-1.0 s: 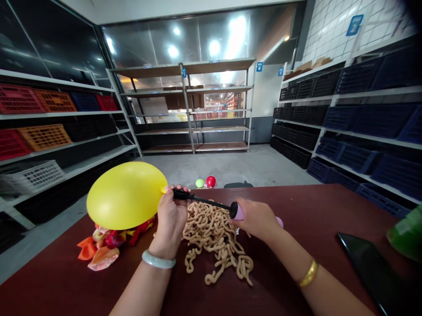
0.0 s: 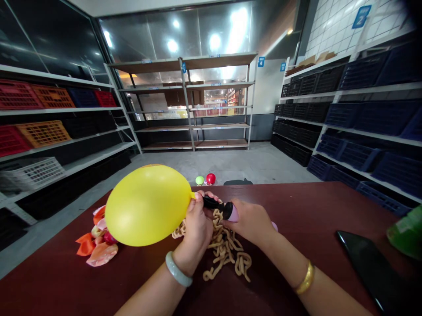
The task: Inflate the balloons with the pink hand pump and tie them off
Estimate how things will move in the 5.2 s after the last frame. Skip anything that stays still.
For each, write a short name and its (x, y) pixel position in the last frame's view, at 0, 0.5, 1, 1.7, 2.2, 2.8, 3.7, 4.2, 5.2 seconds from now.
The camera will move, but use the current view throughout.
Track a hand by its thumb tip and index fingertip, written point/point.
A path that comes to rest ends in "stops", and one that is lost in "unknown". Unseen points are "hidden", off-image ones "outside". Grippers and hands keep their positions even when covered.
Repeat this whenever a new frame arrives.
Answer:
yellow balloon: (148, 205) (129, 193) (159, 195) (154, 198) (153, 190) (161, 184) (201, 152) (176, 142) (170, 152)
pink hand pump: (237, 213) (240, 212) (240, 215) (236, 217) (257, 204) (283, 207) (242, 229) stops
left hand: (201, 192)/(204, 195) (173, 183)/(176, 188) (207, 195)/(211, 197) (201, 193)/(204, 194) (188, 190)/(188, 195) (190, 193)/(188, 198) (205, 194)/(206, 200) (184, 183)/(189, 185) (175, 184)/(176, 183)
right hand: (223, 220)/(233, 209) (229, 218)/(237, 205) (224, 223)/(231, 206) (224, 221)/(223, 203) (244, 206)/(244, 194) (259, 197)/(264, 189) (202, 188)/(206, 194) (177, 176)/(184, 183) (201, 187)/(203, 190)

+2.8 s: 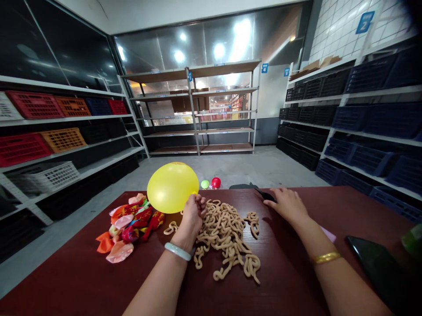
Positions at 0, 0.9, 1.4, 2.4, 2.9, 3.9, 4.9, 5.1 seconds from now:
yellow balloon: (173, 187) (210, 157) (188, 148) (182, 157) (186, 163) (181, 170) (191, 166) (192, 176)
pink hand pump: (290, 210) (271, 221) stops
short piece of beige cord: hidden hidden hidden hidden (211, 174) (202, 201) (189, 185) (175, 194)
left hand: (200, 196)/(197, 201) (214, 196)/(215, 202) (195, 185)/(199, 188) (186, 186)/(187, 186) (184, 185)/(185, 185) (188, 187)/(191, 187) (196, 190)/(199, 191) (194, 191)/(194, 193)
right hand: (266, 200)/(271, 193) (212, 191)/(215, 196) (189, 179)/(195, 185) (209, 190)/(211, 193) (210, 161)/(213, 161) (193, 191)/(192, 196) (180, 175)/(178, 176) (183, 176)/(184, 182)

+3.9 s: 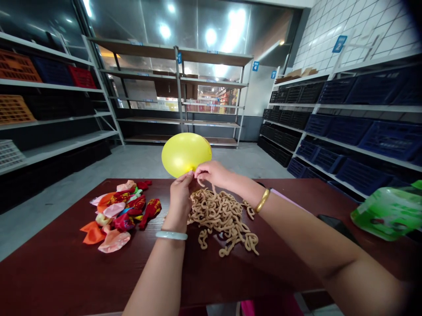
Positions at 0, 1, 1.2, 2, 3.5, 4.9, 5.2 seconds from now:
yellow balloon: (187, 155) (198, 152) (200, 161) (154, 153) (183, 151) (197, 146) (196, 143)
short piece of beige cord: (208, 186) (195, 171) (182, 179) hidden (200, 183) (211, 183) (213, 185)
left hand: (195, 172)/(196, 173) (203, 176)/(203, 177) (201, 177)/(199, 179) (201, 177)/(198, 176) (198, 176)/(199, 172) (210, 180)/(211, 176) (213, 181)/(214, 177)
right hand: (199, 176)/(198, 181) (188, 160)/(184, 161) (193, 160)/(192, 167) (191, 177)/(195, 183) (199, 176)/(199, 176) (214, 178)/(214, 180) (218, 179)/(214, 181)

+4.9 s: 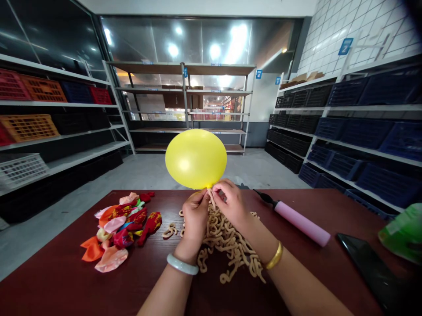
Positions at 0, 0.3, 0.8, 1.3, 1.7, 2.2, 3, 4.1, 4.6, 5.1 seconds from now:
yellow balloon: (196, 159) (195, 156) (196, 158) (199, 161) (201, 171) (202, 158) (197, 167) (210, 151) (200, 185) (200, 185)
short piece of beige cord: (212, 197) (213, 200) (215, 200) (217, 199) (207, 196) (216, 197) (219, 199) (214, 170) hidden hidden
red balloon with gold print: (152, 225) (152, 225) (152, 225) (152, 225) (152, 225) (152, 225) (152, 225) (152, 225) (152, 225) (183, 190)
left hand: (211, 194)/(212, 189) (213, 195)/(215, 190) (216, 195)/(217, 191) (218, 194)/(219, 192) (212, 193)/(211, 191) (217, 194)/(217, 191) (218, 197)/(219, 193) (198, 189)/(204, 188) (187, 189)/(196, 186) (181, 187)/(175, 181)
right hand: (214, 192)/(214, 194) (218, 193)/(214, 196) (219, 194)/(218, 192) (222, 194)/(219, 197) (220, 191)/(219, 191) (220, 189)/(221, 192) (224, 185)/(224, 190) (211, 170)/(213, 172) (190, 191)/(186, 191) (188, 191)/(188, 192)

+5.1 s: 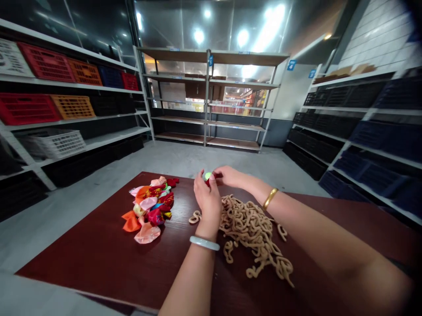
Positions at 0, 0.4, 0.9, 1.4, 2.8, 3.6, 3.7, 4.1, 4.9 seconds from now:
pink hand pump: hidden hidden hidden (327, 226) (277, 210) stops
red balloon with gold print: (210, 180) (245, 181) (253, 199) (226, 186) (227, 192) (229, 186) (229, 186) (232, 190) (191, 172)
left hand: (212, 177)/(206, 170) (250, 190)/(246, 189) (256, 195)/(261, 195) (228, 184)/(230, 182) (243, 188)/(245, 186) (242, 184)/(245, 181) (242, 183)/(246, 183) (250, 187)/(251, 190) (214, 174)/(215, 179)
right hand: (216, 181)/(216, 183) (249, 175)/(243, 174) (261, 171)/(254, 172) (313, 226)/(317, 218) (270, 216)/(267, 198) (270, 218)/(268, 199) (269, 218)/(267, 200) (266, 222)/(266, 206) (272, 217)/(273, 206)

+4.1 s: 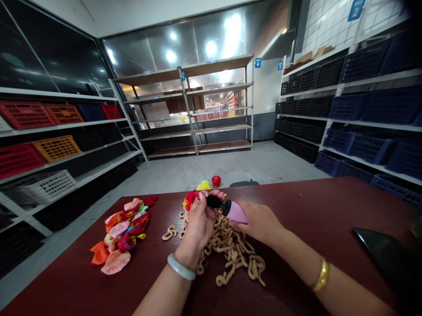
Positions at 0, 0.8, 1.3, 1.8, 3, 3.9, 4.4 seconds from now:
red balloon with gold print: (191, 199) (150, 190) (178, 193) (149, 193) (142, 191) (152, 188) (155, 190)
left hand: (204, 192)/(208, 195) (171, 188)/(175, 192) (207, 195)/(207, 200) (182, 190)/(179, 195) (172, 185)/(177, 189) (183, 185)/(185, 192) (190, 189)/(190, 196)
right hand: (234, 223)/(234, 206) (245, 216)/(245, 204) (238, 223)/(240, 211) (241, 219)/(243, 207) (241, 214)/(245, 205) (237, 219)/(243, 210) (238, 221)/(243, 211)

